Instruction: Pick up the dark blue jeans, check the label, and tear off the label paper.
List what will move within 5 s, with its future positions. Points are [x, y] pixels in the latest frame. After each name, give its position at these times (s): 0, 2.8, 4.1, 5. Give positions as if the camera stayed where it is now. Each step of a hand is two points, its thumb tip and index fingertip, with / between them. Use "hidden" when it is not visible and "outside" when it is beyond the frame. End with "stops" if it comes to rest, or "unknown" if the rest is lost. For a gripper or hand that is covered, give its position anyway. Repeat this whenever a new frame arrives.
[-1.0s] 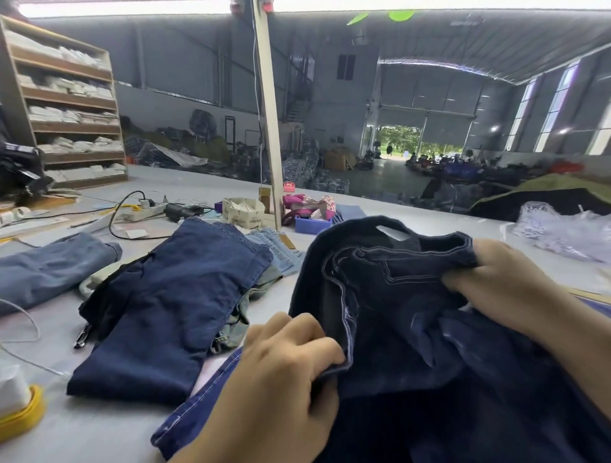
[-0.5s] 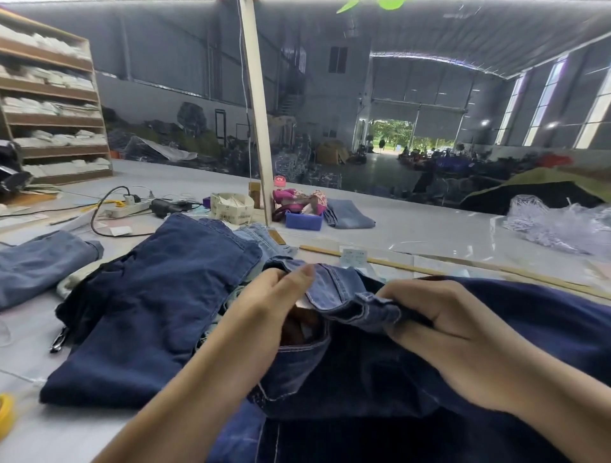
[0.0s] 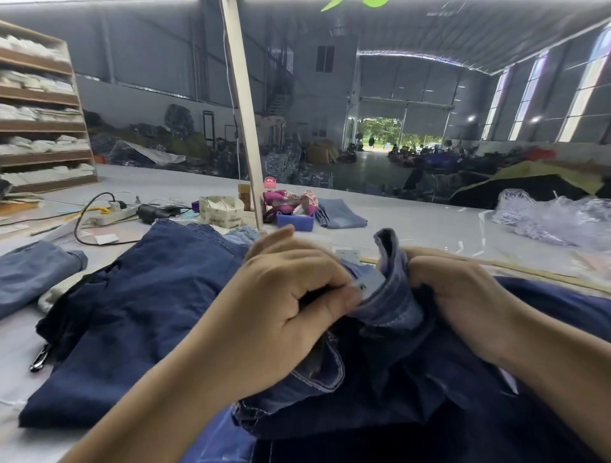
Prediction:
dark blue jeans with white stitching: [411, 368] [398, 361] [379, 379] [520, 418]
left hand: [363, 291]/[348, 305] outside/[467, 414] [479, 349]/[471, 346] [397, 270]/[389, 270]
right hand: [401, 285]/[386, 289] outside/[584, 351] [510, 363]/[479, 335] [460, 276]/[462, 284]

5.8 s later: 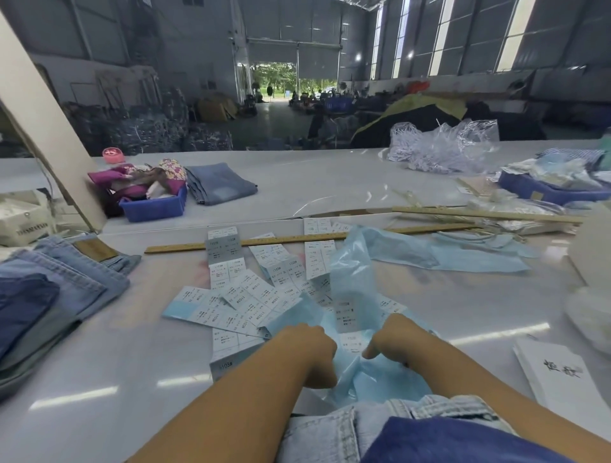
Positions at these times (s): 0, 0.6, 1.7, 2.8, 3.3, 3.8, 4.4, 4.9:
light blue label backing strip: [355, 301] [354, 301] [345, 289] [347, 293] [344, 289] [350, 297] [422, 298] [422, 298]
small white size sticker: [352, 341] [352, 341] hidden hidden hidden [309, 266] [475, 300] outside
left hand: [333, 372]/[327, 354] [316, 349]/[317, 339] [343, 310]/[331, 304] [334, 305]/[327, 311] [327, 299]/[317, 307] [288, 263]/[289, 270] [540, 278]/[538, 273] outside
right hand: [365, 359]/[377, 338] [360, 352]/[372, 335] [336, 326]/[332, 294] [334, 304]/[336, 289] [350, 322]/[336, 315] [373, 326]/[375, 317] [525, 263]/[521, 290] outside

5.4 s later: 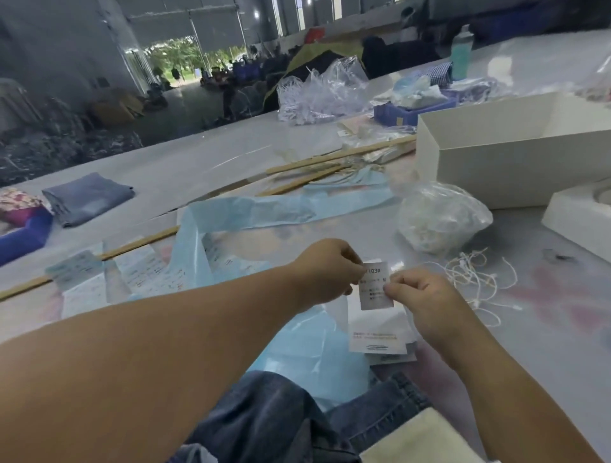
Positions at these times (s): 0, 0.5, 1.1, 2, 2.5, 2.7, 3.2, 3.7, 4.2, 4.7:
small white size sticker: [374, 285] [370, 290] [372, 307] [374, 309] [374, 308] [371, 307] [368, 299] [377, 299] [367, 309] [367, 301]
white printed hang tag: [376, 316] [376, 316] [376, 316] [376, 316] [376, 309] [372, 310] [371, 302] [377, 296] [371, 311] [368, 304]
white tag string: hidden hidden hidden hidden [433, 335] [433, 335] [430, 319] [408, 281] [400, 279] [402, 279]
left hand: [358, 267]/[360, 270] [353, 271]/[358, 275] [357, 285]/[362, 288] [370, 312]/[361, 273] [389, 323]/[350, 295] [387, 324]/[355, 298] [375, 316]/[359, 295] [367, 287]/[377, 286] [350, 298]/[347, 287] [360, 303]/[357, 288]
right hand: [382, 283]/[382, 300] [393, 276]/[394, 291] [387, 293]/[389, 302] [388, 294]/[393, 288] [453, 314]/[427, 302] [447, 321]/[422, 308] [415, 320]/[409, 325] [409, 280]/[406, 285] [403, 282]/[399, 284] [405, 284]/[397, 277]

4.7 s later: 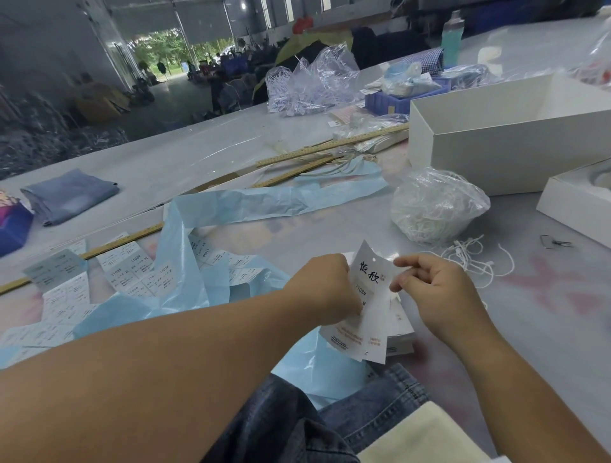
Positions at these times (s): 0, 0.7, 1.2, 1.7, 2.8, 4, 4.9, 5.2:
small white size sticker: [362, 293] [354, 294] [361, 283] hidden [341, 294] hidden hidden hidden
white printed hang tag: [363, 296] [360, 296] [367, 277] [365, 287] [342, 292] hidden hidden hidden
white tag string: [398, 268] [394, 268] hidden hidden [363, 251] hidden hidden hidden
left hand: [355, 296]/[351, 279] [339, 271]/[342, 274] [376, 249]/[358, 269] [389, 256]/[353, 282] [330, 226]/[339, 246] unknown
right hand: [400, 274]/[392, 267] [399, 270]/[389, 270] [401, 262]/[389, 255] [401, 261]/[403, 252] [393, 273]/[388, 266] unknown

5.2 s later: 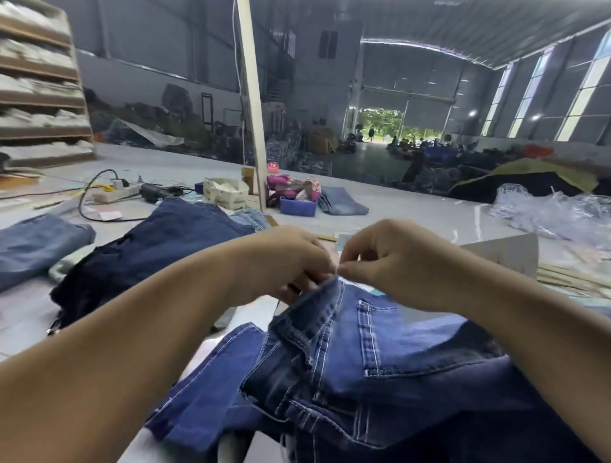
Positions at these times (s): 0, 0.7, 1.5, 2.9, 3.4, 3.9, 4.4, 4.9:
dark blue jeans with white stitching: [406, 363] [407, 393] [418, 406] [430, 396] [428, 399] [425, 401] [427, 400] [469, 403]
white printed hang tag: [496, 258] [468, 323] [459, 331] [482, 334] [478, 334] [481, 333] [475, 335] [441, 330]
white tag string: hidden [320, 302] [325, 301] hidden hidden hidden [318, 305] [347, 307]
left hand: [327, 274]/[330, 274] [298, 319]/[341, 316] [326, 305]/[322, 307] [338, 291]/[334, 303] [336, 291]/[341, 308] [310, 330]/[337, 321] [310, 307]/[317, 312] [324, 251]/[326, 251]
right hand: [333, 267]/[347, 285] [318, 307]/[316, 319] [323, 304]/[321, 317] [331, 302]/[347, 325] [329, 298]/[360, 324] [319, 305]/[349, 321] [317, 312]/[337, 323] [369, 309]/[353, 311]

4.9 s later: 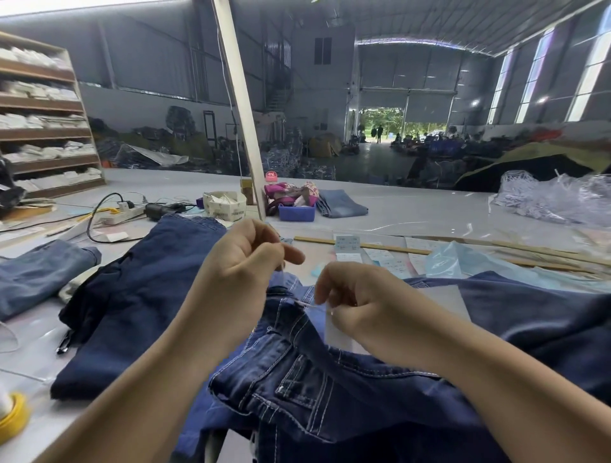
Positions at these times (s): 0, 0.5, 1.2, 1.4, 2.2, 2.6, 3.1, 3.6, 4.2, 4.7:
white printed hang tag: [401, 320] [386, 328] [378, 338] [373, 333] [364, 338] [360, 338] [365, 338] [363, 339] [354, 330] [353, 334]
white tag string: [307, 305] [342, 326] [353, 287] [342, 297] [333, 306] [330, 310] [339, 302] [341, 303] [326, 307] hidden
left hand: [278, 252]/[283, 252] [335, 290]/[332, 302] [360, 269]/[360, 272] [341, 273]/[342, 278] [343, 293]/[346, 286] [329, 283]/[340, 291] [338, 300]/[333, 283] [346, 308]/[331, 283] [328, 312]/[334, 293] [308, 289]/[322, 292]
right hand: [335, 305]/[315, 308] [369, 312]/[364, 320] [340, 291]/[344, 298] [345, 297]/[343, 300] [347, 306]/[341, 304] [342, 310]/[341, 309] [342, 309]/[342, 303] [339, 313]/[342, 304] [384, 350]/[362, 291] [380, 378]/[382, 327]

